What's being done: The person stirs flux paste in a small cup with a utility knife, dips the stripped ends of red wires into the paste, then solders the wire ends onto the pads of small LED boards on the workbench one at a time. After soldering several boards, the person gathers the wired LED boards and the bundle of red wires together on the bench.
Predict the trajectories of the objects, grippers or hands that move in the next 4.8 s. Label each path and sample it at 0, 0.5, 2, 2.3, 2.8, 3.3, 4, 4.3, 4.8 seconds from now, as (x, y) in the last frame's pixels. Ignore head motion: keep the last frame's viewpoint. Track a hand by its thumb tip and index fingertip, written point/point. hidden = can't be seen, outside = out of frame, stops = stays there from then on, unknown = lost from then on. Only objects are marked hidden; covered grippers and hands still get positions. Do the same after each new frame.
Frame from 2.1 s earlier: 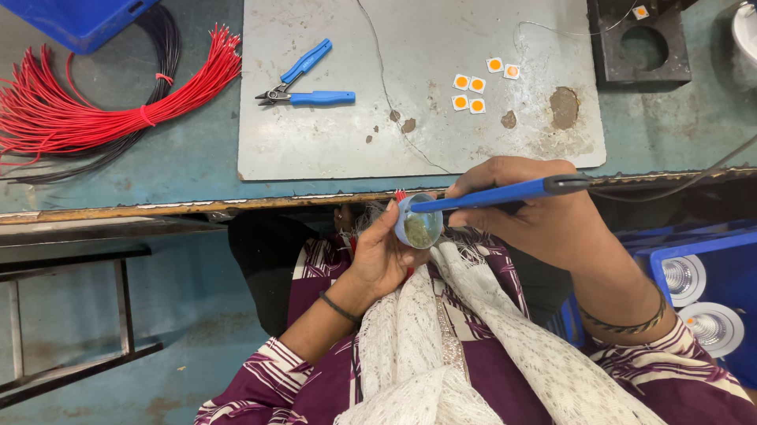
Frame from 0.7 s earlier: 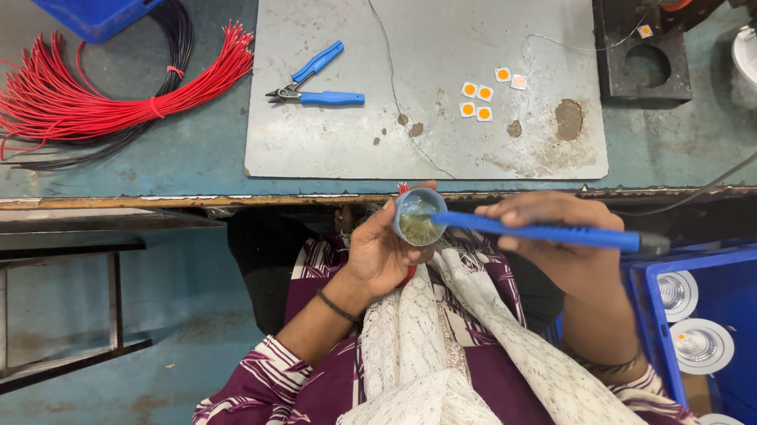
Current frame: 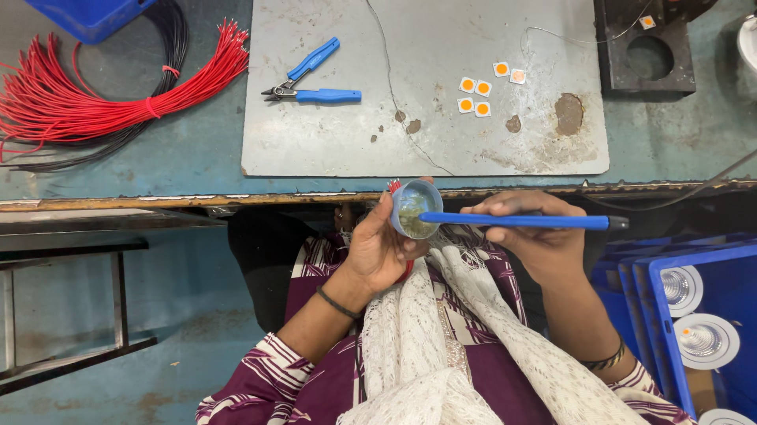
small blue cup of flux paste: (416, 210) (417, 209) (404, 198) (404, 199) (402, 198) (401, 200) (391, 194) (408, 205) (422, 214)
blue utility knife: (518, 221) (533, 217) (485, 278) (479, 279) (481, 281) (482, 287) (563, 241) (546, 226) (538, 232)
small bunch of red wires: (394, 192) (396, 189) (380, 180) (379, 180) (401, 266) (400, 268) (396, 261) (383, 191) (394, 196)
left hand: (381, 192)/(429, 185) (381, 188)/(432, 182) (371, 199)/(410, 167) (369, 197)/(410, 168) (366, 192)/(410, 170) (366, 196)/(410, 171) (356, 191)/(398, 163) (373, 208)/(414, 179) (390, 225)/(420, 189)
right hand: (490, 233)/(496, 211) (513, 229)/(519, 209) (463, 276)/(468, 260) (465, 283)/(465, 265) (470, 284)/(469, 268) (476, 292)/(469, 274) (570, 250)/(576, 219) (558, 233)/(549, 207) (551, 240)/(540, 211)

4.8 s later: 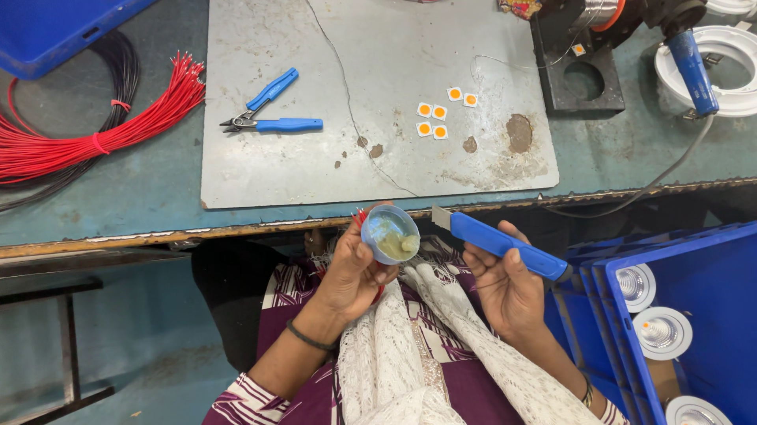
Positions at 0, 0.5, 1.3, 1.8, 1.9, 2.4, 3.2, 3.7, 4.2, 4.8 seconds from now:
small blue cup of flux paste: (390, 235) (345, 224) (350, 228) (376, 233) (386, 236) (396, 233) (412, 234) (411, 232) (402, 231) (397, 233)
blue utility knife: (503, 244) (509, 233) (472, 242) (471, 246) (473, 250) (465, 258) (468, 266) (466, 265) (472, 257) (476, 259)
small bunch of red wires: (362, 220) (352, 284) (320, 216) (343, 222) (352, 222) (364, 225) (384, 227) (379, 224) (371, 222) (366, 221)
left hand: (359, 249)/(388, 210) (308, 244)/(344, 196) (315, 245)/(350, 200) (350, 248)/(372, 206) (363, 250)/(382, 208) (367, 248)/(397, 215) (381, 231)/(409, 230) (378, 227)/(408, 231) (369, 228)/(403, 228) (361, 229)/(398, 230)
right hand: (515, 251)/(502, 224) (505, 263)/(505, 225) (470, 266)/(470, 221) (484, 253)/(457, 226) (491, 253)/(456, 231) (477, 270)/(455, 241) (483, 273)/(456, 242) (474, 276)/(454, 243) (476, 270)/(464, 236) (479, 271)/(471, 237)

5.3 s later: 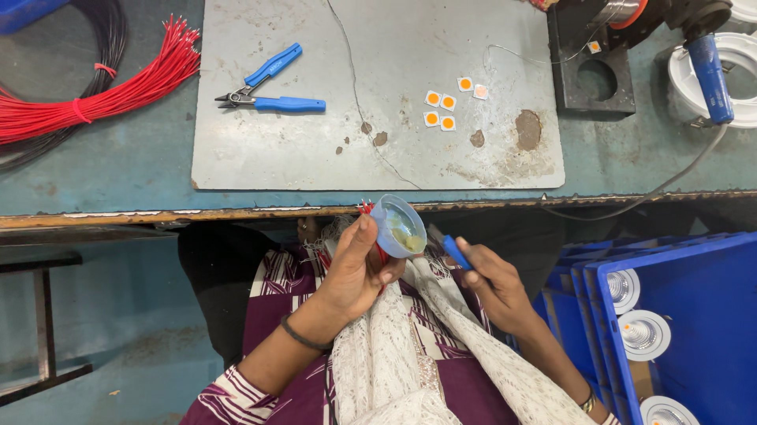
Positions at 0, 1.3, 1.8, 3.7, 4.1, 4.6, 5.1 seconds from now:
small blue cup of flux paste: (399, 227) (414, 229) (406, 227) (246, 213) (338, 194) (380, 209) (403, 196)
small bunch of red wires: (367, 213) (380, 215) (374, 210) (210, 211) (337, 261) (359, 259) (294, 206)
left hand: (360, 219)/(400, 225) (383, 220)/(403, 215) (367, 217)/(399, 211) (191, 219)/(254, 186) (299, 171)/(352, 181) (335, 172)/(381, 190) (294, 214)/(304, 215)
right hand: (465, 273)/(459, 239) (459, 266)/(452, 233) (458, 265)/(451, 229) outside (354, 238)/(315, 129) (385, 246)/(405, 150) (395, 235)/(443, 148)

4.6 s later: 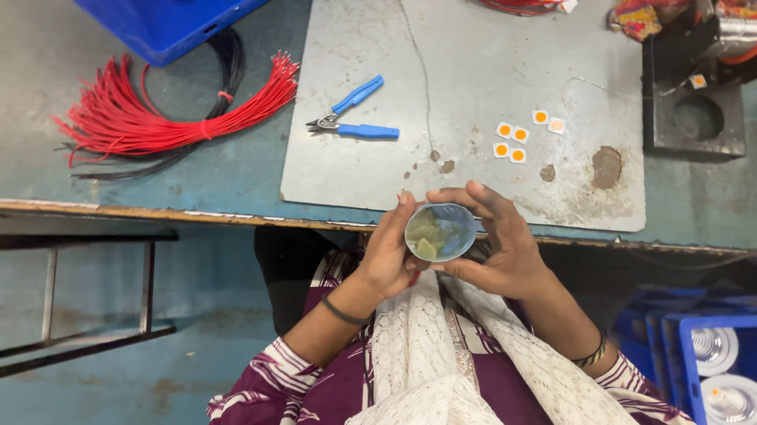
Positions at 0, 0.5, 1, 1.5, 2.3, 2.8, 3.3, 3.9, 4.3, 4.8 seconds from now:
small blue cup of flux paste: (440, 233) (464, 224) (465, 229) (465, 240) (465, 238) (466, 238) (456, 239) stops
small bunch of red wires: (414, 276) (360, 221) (146, 211) (349, 236) (394, 243) (397, 240) (409, 245) (415, 246) stops
left hand: (401, 193)/(442, 213) (360, 229)/(368, 230) (162, 229)/(184, 228) (338, 241)/(344, 234) (398, 246)/(402, 244) (409, 242)/(400, 249) (420, 250)/(403, 257) (424, 250)/(409, 255) stops
right hand: (441, 269)/(471, 183) (452, 259)/(510, 184) (452, 265)/(520, 180) (453, 274)/(522, 192) (448, 261)/(511, 218) (449, 266)/(517, 221) (444, 260)/(511, 225) stops

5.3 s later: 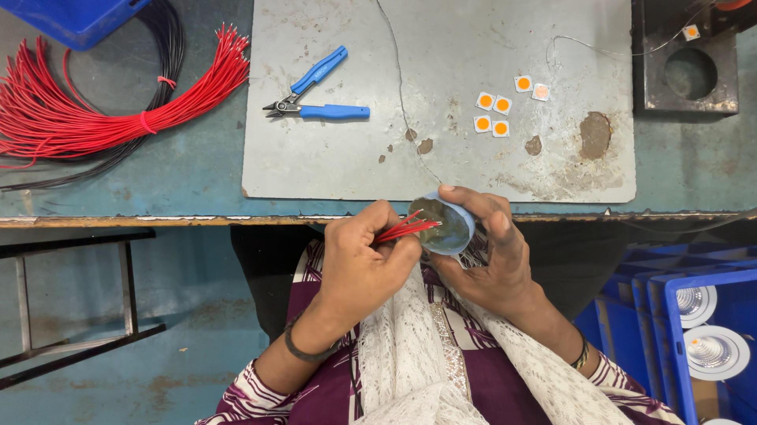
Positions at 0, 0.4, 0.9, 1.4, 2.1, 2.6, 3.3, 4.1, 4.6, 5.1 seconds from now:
small blue cup of flux paste: (440, 224) (441, 225) (442, 224) (445, 225) (454, 220) (461, 213) (464, 214) (447, 218) stops
small bunch of red wires: (397, 230) (397, 230) (396, 231) (384, 228) (374, 226) (369, 224) (372, 227) (385, 229) stops
left hand: (407, 234)/(390, 243) (409, 233)/(391, 242) (411, 235)/(393, 245) (402, 233)/(385, 247) (393, 227)/(384, 237) (379, 226)/(380, 222) (384, 225)/(381, 216) (387, 228)/(390, 212) stops
right hand: (432, 246)/(498, 213) (432, 246)/(498, 216) (432, 244)/(500, 213) (434, 250)/(518, 202) (442, 251)/(535, 175) (445, 244)/(542, 171) (447, 243)/(545, 178) (433, 245)/(511, 193) stops

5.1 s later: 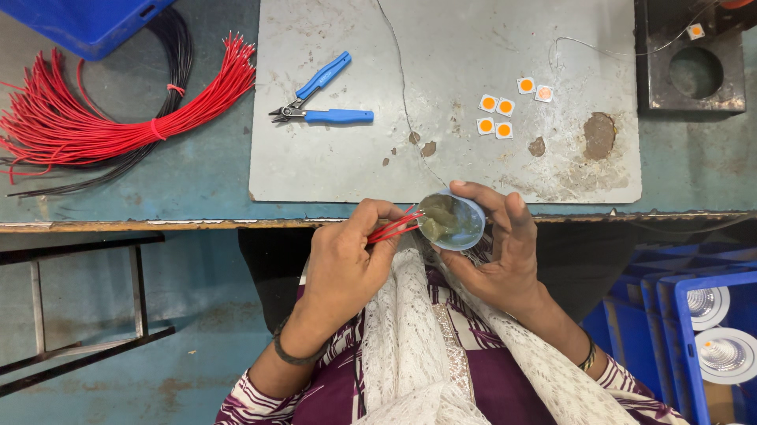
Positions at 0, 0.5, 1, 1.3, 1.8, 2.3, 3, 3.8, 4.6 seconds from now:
small bunch of red wires: (389, 230) (391, 231) (387, 230) (376, 229) (375, 232) (372, 228) (365, 205) (381, 228) (384, 228)
left hand: (395, 227)/(396, 215) (396, 229)/(397, 217) (399, 228)/(396, 216) (390, 228)/(386, 216) (383, 232)/(381, 223) (386, 231)/(387, 223) (370, 212)/(374, 216) (396, 235)/(383, 240) (398, 232)/(386, 237)
right hand: (437, 248)/(514, 195) (435, 247)/(511, 197) (436, 248)/(512, 197) (443, 245)/(524, 192) (445, 244)/(530, 190) (444, 247)/(528, 191) (444, 250)/(525, 193) (442, 252)/(514, 196) (440, 251)/(511, 199)

